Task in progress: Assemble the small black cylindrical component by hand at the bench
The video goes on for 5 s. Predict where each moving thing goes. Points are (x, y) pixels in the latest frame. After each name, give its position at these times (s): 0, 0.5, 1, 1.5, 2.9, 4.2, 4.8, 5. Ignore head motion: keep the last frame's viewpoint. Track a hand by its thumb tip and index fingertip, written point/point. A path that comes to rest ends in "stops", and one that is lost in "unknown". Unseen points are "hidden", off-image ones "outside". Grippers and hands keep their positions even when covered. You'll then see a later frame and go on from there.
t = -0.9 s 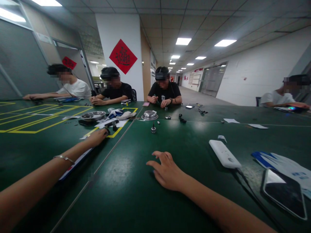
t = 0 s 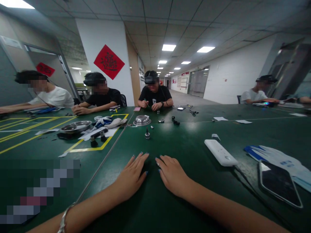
black cylindrical component: (151, 173) (146, 175) (144, 182) (145, 181) (145, 182) (146, 182) stops
small metal ring nut: hidden (164, 154) (155, 171) (152, 174) (153, 176) (156, 174) (156, 178) (155, 180)
left hand: (145, 172)/(149, 156) (151, 181)/(151, 174) (153, 188)/(154, 166) (153, 186)/(153, 162) (153, 186)/(154, 166) (153, 187)/(155, 167) (156, 187)/(162, 173) (155, 187)/(161, 183)
right hand: (161, 170)/(155, 159) (163, 159)/(160, 150) (154, 176)/(152, 172) (153, 182)/(146, 177) (153, 180)/(151, 177) (151, 181)/(158, 176) (165, 159)/(158, 158) (166, 158)/(160, 158)

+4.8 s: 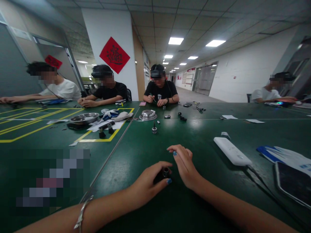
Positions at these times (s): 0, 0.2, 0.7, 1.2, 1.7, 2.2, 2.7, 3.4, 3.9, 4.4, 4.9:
black cylindrical component: (102, 134) (102, 134) (102, 134) (105, 132) (108, 130) (110, 129) (136, 139) (146, 154) (157, 171) (158, 177) (157, 173)
black cylindrical component: (163, 174) (162, 175) (98, 142) (95, 134) stops
small metal ring nut: hidden hidden hidden hidden hidden hidden hidden hidden (178, 154) (167, 161) (164, 166)
left hand: (167, 181)/(173, 167) (165, 180)/(172, 177) (100, 135)/(98, 135) (102, 125)/(91, 122) (105, 131)/(99, 128) (113, 135)/(110, 134) (135, 141)/(135, 140) (143, 156)/(148, 149) (162, 174)/(161, 169) (167, 183)/(169, 172) (164, 179)/(165, 160)
right hand: (175, 154)/(168, 152) (176, 152)/(169, 153) (176, 152)/(169, 157) (175, 154)/(170, 161) (170, 169)/(166, 173) (168, 177)/(163, 176) (165, 179)/(161, 177) (169, 165)/(166, 151) (179, 157)/(176, 153) (169, 163)/(164, 160) (170, 169)/(160, 166)

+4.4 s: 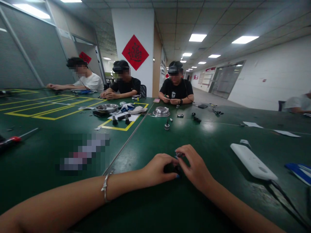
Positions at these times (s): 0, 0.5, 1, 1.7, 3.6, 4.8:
black cylindrical component: (170, 168) (169, 165) (168, 161) (169, 162) hidden (120, 123)
small metal ring nut: (179, 155) (176, 160) (172, 157) (173, 158) hidden hidden
left hand: (177, 177)/(180, 167) (174, 172)/(176, 155) (173, 168)/(175, 151) (173, 168)/(176, 151) (125, 121)/(123, 115) (139, 123)/(137, 121)
right hand: (181, 158)/(176, 154) (182, 164)/(172, 159) (176, 164)/(170, 164) (176, 162)/(171, 158) (180, 161)/(173, 150) (178, 167)/(170, 155)

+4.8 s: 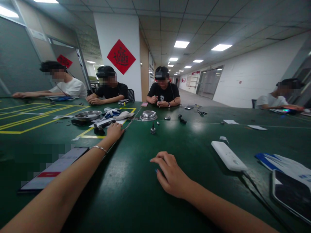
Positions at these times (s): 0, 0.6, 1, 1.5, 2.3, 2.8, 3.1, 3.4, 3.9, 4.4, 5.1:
black cylindrical component: hidden (130, 132) (145, 148) (145, 153) (146, 163) (150, 169) (149, 168) (150, 167) (150, 167) (150, 167) (154, 169)
small metal ring nut: hidden hidden hidden (155, 162) (158, 162) (163, 155) (155, 163) (155, 163) (157, 161) (157, 161) (157, 166)
left hand: (124, 130)/(122, 128) (133, 133)/(132, 132) (147, 150)/(148, 144) (148, 165)/(151, 154) (152, 167)/(153, 160) (155, 175)/(158, 157) (155, 174)/(158, 157) (156, 174)/(159, 158) (156, 174)/(159, 159) (156, 174)/(159, 160) (157, 174)/(162, 169)
right hand: (160, 172)/(151, 161) (158, 175)/(149, 165) (158, 174)/(149, 161) (156, 170)/(156, 158) (160, 164)/(158, 161) (164, 158)/(161, 154) (158, 168)/(151, 161) (157, 169)/(151, 161) (157, 168)/(157, 164) (157, 168)/(158, 165) (164, 160)/(164, 146)

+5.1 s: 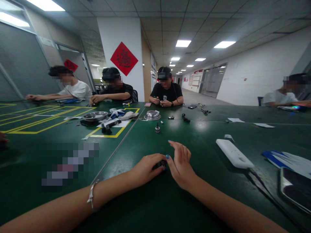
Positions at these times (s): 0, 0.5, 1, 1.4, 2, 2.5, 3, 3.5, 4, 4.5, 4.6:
black cylindrical component: (108, 131) (108, 131) hidden hidden hidden hidden hidden (141, 137) (162, 160) (160, 160) (160, 160)
black cylindrical component: (160, 165) hidden hidden hidden hidden (115, 129) stops
left hand: (163, 170)/(167, 165) (141, 138)/(143, 132) (122, 127)/(121, 120) (119, 128)/(114, 119) (115, 125)/(108, 119) (112, 128)/(105, 129) unknown
right hand: (170, 156)/(169, 143) (167, 160)/(165, 145) (164, 161)/(162, 148) (167, 163)/(159, 154) (167, 163)/(160, 154) (165, 166)/(159, 157) (164, 167)/(159, 159) (163, 169)/(157, 160) (165, 164)/(159, 153) (167, 158)/(162, 155) (167, 158)/(162, 155)

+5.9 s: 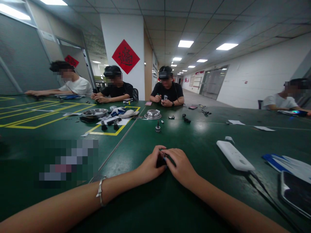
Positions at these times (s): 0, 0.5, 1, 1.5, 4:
left hand: (165, 167)/(166, 149) (166, 166)/(165, 147) (165, 167)/(164, 147) (165, 167)/(165, 148) (107, 117)/(102, 117)
right hand: (166, 159)/(161, 155) (166, 162)/(161, 157) (167, 161)/(161, 156) (166, 161)/(164, 152) (170, 158)/(166, 147)

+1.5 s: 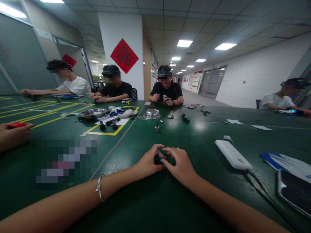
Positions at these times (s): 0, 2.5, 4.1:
left hand: (164, 166)/(164, 148) (105, 117)/(100, 117) unknown

